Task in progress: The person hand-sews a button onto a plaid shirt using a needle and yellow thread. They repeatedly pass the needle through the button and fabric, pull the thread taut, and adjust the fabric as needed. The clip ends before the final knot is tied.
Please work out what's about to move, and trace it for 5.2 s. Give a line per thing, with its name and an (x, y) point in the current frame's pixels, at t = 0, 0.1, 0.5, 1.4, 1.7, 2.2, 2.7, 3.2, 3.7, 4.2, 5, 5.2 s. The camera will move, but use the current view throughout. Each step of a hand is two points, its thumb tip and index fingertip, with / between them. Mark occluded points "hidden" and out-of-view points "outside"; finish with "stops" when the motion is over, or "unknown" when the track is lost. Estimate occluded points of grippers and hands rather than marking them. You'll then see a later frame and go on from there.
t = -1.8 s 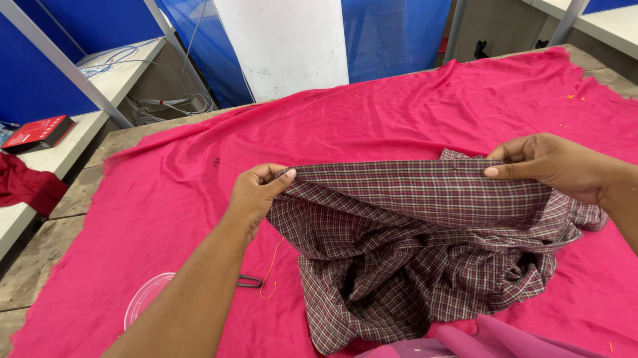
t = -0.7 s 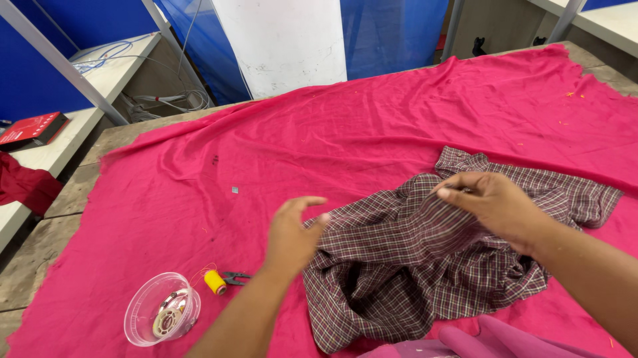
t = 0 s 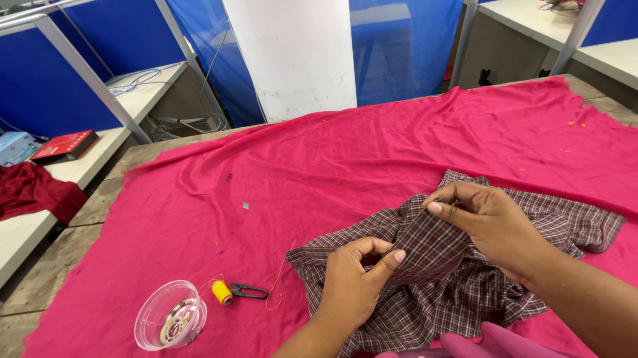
plaid shirt: (449, 268) (452, 270) (453, 269) (452, 264) (458, 263) (476, 243) (450, 265) (440, 261) (438, 272) (427, 274) (428, 271) (433, 274)
left hand: (402, 252)/(398, 258) (401, 253)/(396, 259) (399, 255)/(393, 260) (367, 243)/(364, 248) (368, 267)/(359, 276) (414, 259)/(409, 266) (379, 249)/(373, 256) (366, 200)/(372, 201) (372, 191)/(379, 192) (355, 198)/(358, 200) (333, 244)/(331, 241) (322, 270)/(319, 264)
right hand: (433, 207)/(425, 211) (446, 196)/(437, 197) (474, 188)/(465, 189) (520, 162)/(515, 162) (563, 142)/(563, 141) (405, 276)/(401, 253) (457, 200)/(466, 204) (487, 167)/(482, 176) (416, 189)/(415, 173) (412, 189)/(394, 188) (388, 239)/(386, 246) (386, 254)/(392, 262)

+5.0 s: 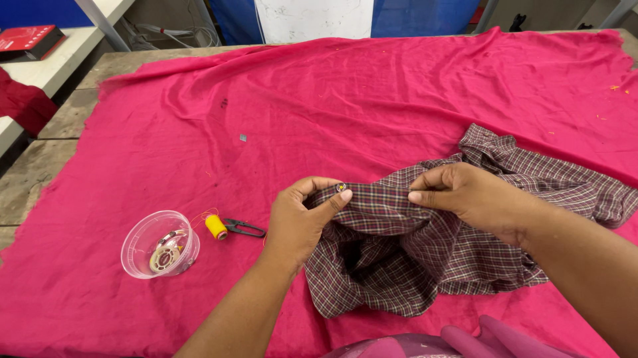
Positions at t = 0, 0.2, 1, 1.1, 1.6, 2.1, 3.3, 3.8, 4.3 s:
plaid shirt: (449, 234) (449, 236) (421, 224) (418, 223) (403, 218) (396, 236) (440, 248) (468, 244) (464, 245)
left hand: (348, 194)/(344, 191) (328, 220)/(324, 213) (180, 255)/(187, 254) (181, 252)/(187, 252) (182, 243)/(185, 244) (176, 235)/(176, 237) (201, 214)/(202, 210) (378, 221)/(379, 211) (426, 196)/(428, 184)
right hand: (409, 195)/(403, 202) (401, 210)/(404, 219) (364, 215)/(362, 216) (362, 215)/(362, 214) (357, 214)/(359, 217) (355, 212)/(353, 215) (445, 182)/(435, 184) (449, 196)/(441, 190) (456, 149)/(446, 138)

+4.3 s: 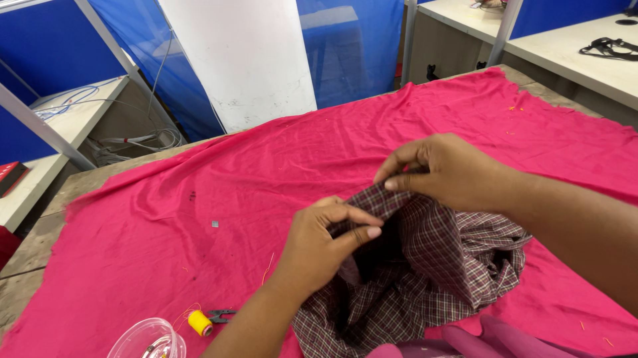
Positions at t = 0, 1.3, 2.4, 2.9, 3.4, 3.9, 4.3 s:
plaid shirt: (419, 268) (401, 265) (422, 266) (422, 266) (423, 268) (424, 266) (433, 242)
left hand: (375, 234)/(374, 223) (323, 196)/(331, 193) (370, 226)/(363, 225) (371, 228)/(354, 242) (372, 230)/(372, 234) (363, 233)/(363, 233) (357, 254)/(358, 250)
right hand: (386, 189)/(378, 181) (362, 206)/(362, 216) (374, 223)/(360, 229) (369, 237)/(366, 236) (381, 234)/(379, 229) (370, 233)/(369, 230) (367, 258)/(366, 253)

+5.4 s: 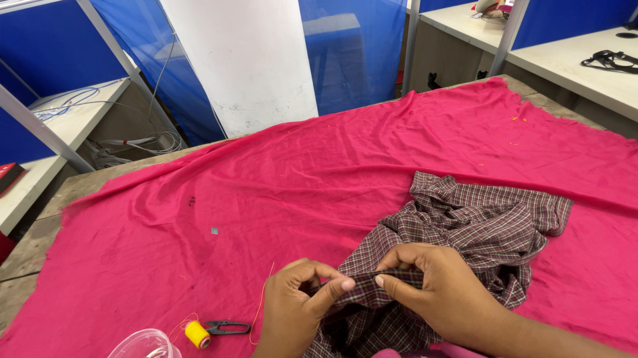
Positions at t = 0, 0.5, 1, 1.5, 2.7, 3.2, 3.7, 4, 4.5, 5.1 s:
plaid shirt: (439, 254) (434, 254) (433, 253) (428, 249) (411, 271) (402, 266) (403, 267) (402, 265) (408, 265) (432, 275)
needle with yellow thread: (268, 275) (268, 275) (268, 275) (268, 275) (268, 275) (265, 262) (271, 270) (272, 268) (274, 265) (385, 240)
left hand: (353, 285)/(341, 284) (348, 304)/(334, 336) (310, 308)/(304, 299) (301, 330)/(273, 307) (257, 336)/(251, 315) (271, 273)/(263, 266) (267, 280)/(264, 283) (270, 276)/(260, 267) (272, 270)/(268, 272) (381, 246)/(391, 245)
right hand: (375, 281)/(381, 276) (387, 277)/(393, 273) (386, 281)/(387, 273) (384, 275)/(390, 269) (413, 272)/(412, 271) (405, 278)/(406, 272) (404, 283)/(405, 275) (401, 296)/(404, 289) (412, 280)/(414, 274) (394, 244)/(392, 236)

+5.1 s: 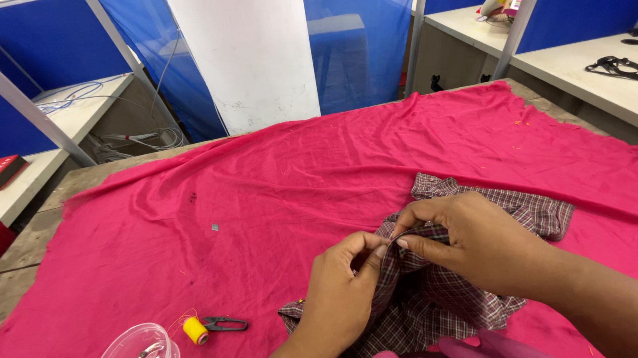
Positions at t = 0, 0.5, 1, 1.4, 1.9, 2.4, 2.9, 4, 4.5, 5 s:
plaid shirt: (434, 276) (431, 270) (435, 276) (432, 283) (422, 280) (416, 272) (417, 273) (410, 284) (410, 287) (412, 290)
needle with yellow thread: (390, 241) (380, 253) (384, 257) (387, 269) hidden hidden hidden hidden hidden hidden
small dark button: hidden hidden hidden hidden hidden hidden hidden hidden (364, 169) (357, 182)
left hand: (383, 247)/(393, 247) (371, 267)/(380, 253) (375, 266)/(383, 250) (373, 276)/(384, 264) (351, 214)/(363, 187) (346, 196)/(357, 179) (344, 209)/(353, 178) (348, 214)/(352, 188) (354, 208)/(357, 198) (355, 203)/(355, 200)
right hand: (396, 245)/(394, 237) (395, 253)/(391, 245) (401, 256)/(395, 248) (402, 275)/(394, 269) (398, 174)/(407, 168) (383, 166)/(372, 168) (378, 169)/(362, 161) (376, 173)/(358, 171) (377, 166)/(363, 169) (370, 179)/(356, 183)

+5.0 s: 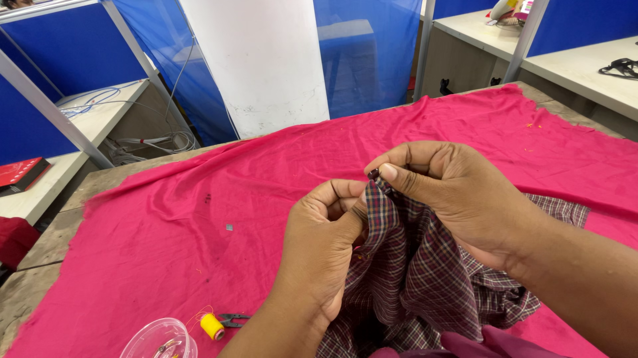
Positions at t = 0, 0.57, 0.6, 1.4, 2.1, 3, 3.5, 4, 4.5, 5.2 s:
needle with yellow thread: hidden hidden hidden hidden (381, 198) (393, 227) (384, 216) (400, 218) (416, 205) hidden
small dark button: (374, 175) (379, 167) (379, 167) (380, 176) hidden hidden hidden hidden (393, 215) hidden
left hand: (372, 195)/(371, 192) (371, 200)/(375, 199) (371, 201)/(375, 200) (372, 215)/(373, 199) (368, 213)/(379, 204) (359, 211)/(377, 202) (369, 218)/(378, 211) (360, 207)/(366, 203) (359, 223)/(358, 233) (378, 212)/(371, 215)
right hand: (386, 172)/(372, 176) (392, 165)/(379, 167) (393, 165)/(380, 168) (394, 170)/(382, 173) (390, 209)/(378, 192) (386, 217)/(376, 203) (390, 209)/(383, 192) (383, 214)/(371, 201) (399, 213)/(392, 211) (382, 221)/(379, 217)

